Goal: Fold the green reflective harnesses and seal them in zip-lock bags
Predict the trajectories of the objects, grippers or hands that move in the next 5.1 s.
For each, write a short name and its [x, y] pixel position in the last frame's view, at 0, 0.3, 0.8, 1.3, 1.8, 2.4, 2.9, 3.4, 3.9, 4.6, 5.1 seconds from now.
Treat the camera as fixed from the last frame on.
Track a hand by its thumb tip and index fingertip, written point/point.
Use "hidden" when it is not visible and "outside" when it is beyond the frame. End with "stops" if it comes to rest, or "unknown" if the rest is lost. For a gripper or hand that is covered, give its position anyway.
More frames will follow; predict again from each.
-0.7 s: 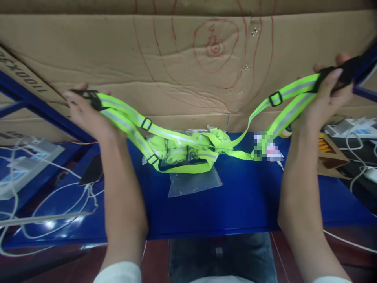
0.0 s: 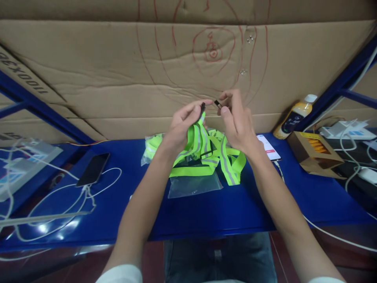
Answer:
green reflective harness: [207, 149] [208, 148] [208, 145] [209, 145] [211, 142] [206, 140] [207, 136] [212, 134] [202, 128] [212, 124] [214, 134]
left hand: [200, 103]/[210, 105] [206, 110]/[204, 103] [200, 103]/[202, 102] [198, 108]/[200, 97] [210, 113]/[208, 94] [207, 111]/[201, 110] [208, 120]/[203, 106] [212, 123]/[206, 110] [207, 115]/[200, 114] [211, 126]/[207, 116] [213, 133]/[212, 125]
right hand: [222, 108]/[214, 99] [206, 124]/[205, 105] [204, 121]/[204, 102] [201, 126]/[197, 108] [215, 121]/[214, 107] [213, 121]/[206, 112] [224, 118]/[217, 100] [219, 120]/[215, 117] [208, 132]/[207, 102] [218, 104]/[223, 100] [221, 111]/[221, 102]

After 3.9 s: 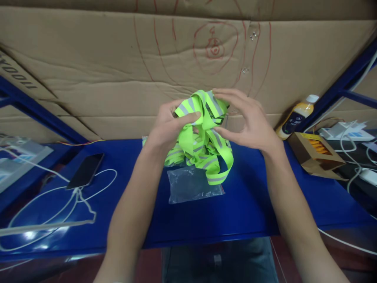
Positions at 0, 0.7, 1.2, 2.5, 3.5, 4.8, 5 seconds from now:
green reflective harness: [203, 127] [213, 123] [216, 133] [217, 116] [219, 110] [210, 115] [219, 133]
left hand: [208, 113]/[201, 113] [212, 125]/[208, 115] [215, 132]/[214, 124] [210, 115]/[211, 103] [196, 94]/[204, 98] [220, 124]/[210, 118] [220, 125]/[215, 128]
right hand: [210, 131]/[209, 100] [221, 101]/[226, 97] [224, 109]/[224, 99] [231, 113]/[229, 111] [225, 118]/[232, 106] [213, 135]/[207, 98] [205, 138]/[198, 113]

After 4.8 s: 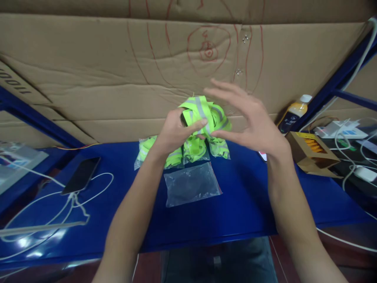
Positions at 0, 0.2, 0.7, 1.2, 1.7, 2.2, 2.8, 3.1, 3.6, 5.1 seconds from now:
green reflective harness: [204, 116] [213, 134] [216, 136] [224, 140] [211, 128] [216, 126] [204, 132] [200, 120] [210, 111] [207, 117]
left hand: [214, 125]/[205, 119] [213, 127]/[210, 129] [218, 149]/[212, 134] [222, 159]/[224, 140] [215, 136]/[204, 127] [219, 133]/[208, 112] [182, 88]/[202, 111] [205, 125]/[199, 110] [214, 122]/[202, 105] [215, 134]/[210, 128]
right hand: [207, 137]/[200, 100] [200, 140]/[192, 115] [207, 120]/[208, 115] [223, 98]/[225, 101] [212, 138]/[198, 105] [211, 135]/[208, 119] [208, 121]/[191, 116] [204, 136]/[191, 111] [213, 128]/[215, 113] [208, 121]/[215, 90]

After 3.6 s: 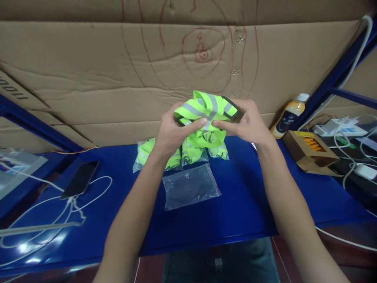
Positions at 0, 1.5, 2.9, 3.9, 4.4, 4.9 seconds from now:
green reflective harness: [206, 113] [204, 119] [203, 113] [199, 121] [204, 114] [200, 117]
left hand: [211, 124]/[199, 107] [212, 136]/[208, 130] [201, 127]/[196, 115] [209, 134]/[201, 96] unknown
right hand: [210, 130]/[212, 115] [205, 123]/[212, 91] [209, 118]/[212, 99] [208, 117]/[201, 107] [198, 121]/[211, 103] [193, 133]/[199, 107]

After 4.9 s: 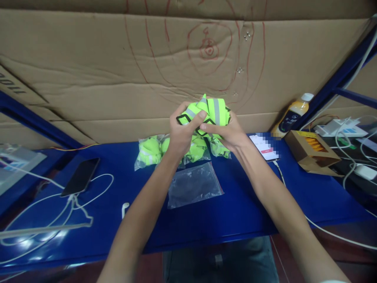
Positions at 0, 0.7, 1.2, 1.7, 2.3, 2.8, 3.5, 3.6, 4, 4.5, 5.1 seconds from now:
green reflective harness: [205, 115] [211, 118] [238, 101] [245, 99] [240, 106] [226, 111] [215, 120] [214, 123] [209, 125] [209, 127] [205, 127]
clear zip-lock bag: [194, 186] [194, 186] [194, 186] [203, 159] [203, 129] [198, 132] [191, 138] [190, 138] [186, 139] [186, 140] [182, 139]
left hand: [205, 111]/[200, 112] [203, 111]/[202, 101] [224, 196]/[218, 156] [212, 166]/[205, 131] [214, 141]/[201, 100] [222, 137]/[197, 106] [211, 141]/[198, 114] [211, 143]/[200, 118] [211, 144]/[198, 118] [217, 145]/[198, 107] [211, 138]/[196, 119]
right hand: [199, 131]/[204, 105] [204, 123]/[208, 112] [230, 98]/[233, 91] [237, 101]/[246, 90] [231, 114]/[238, 99] [217, 128]/[220, 100] [204, 133]/[209, 119] [203, 132]/[209, 122] [200, 125]/[208, 119] [202, 132]/[210, 128] [197, 118]/[210, 128]

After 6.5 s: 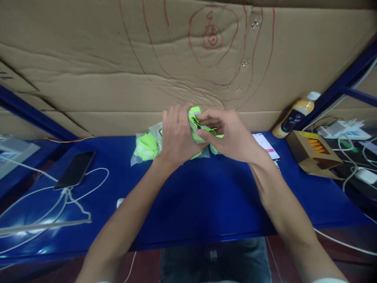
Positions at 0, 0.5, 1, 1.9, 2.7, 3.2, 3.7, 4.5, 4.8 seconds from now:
green reflective harness: [199, 127] [200, 134] [195, 132] [197, 127] [203, 133] [201, 134] [208, 136] [201, 137] [205, 143]
clear zip-lock bag: [184, 132] [196, 132] [196, 128] [197, 120] [204, 128] [202, 130] [206, 133] [201, 133] [205, 138]
left hand: [208, 134]/[196, 108] [209, 136]/[204, 114] [217, 134]/[196, 104] unknown
right hand: [196, 134]/[196, 125] [197, 158]/[206, 151] [199, 144]/[206, 146] [210, 119]/[217, 120] [218, 105]/[229, 102] [220, 107]/[225, 111] [212, 111]/[219, 115] [217, 112]/[225, 112] [204, 126]/[213, 124]

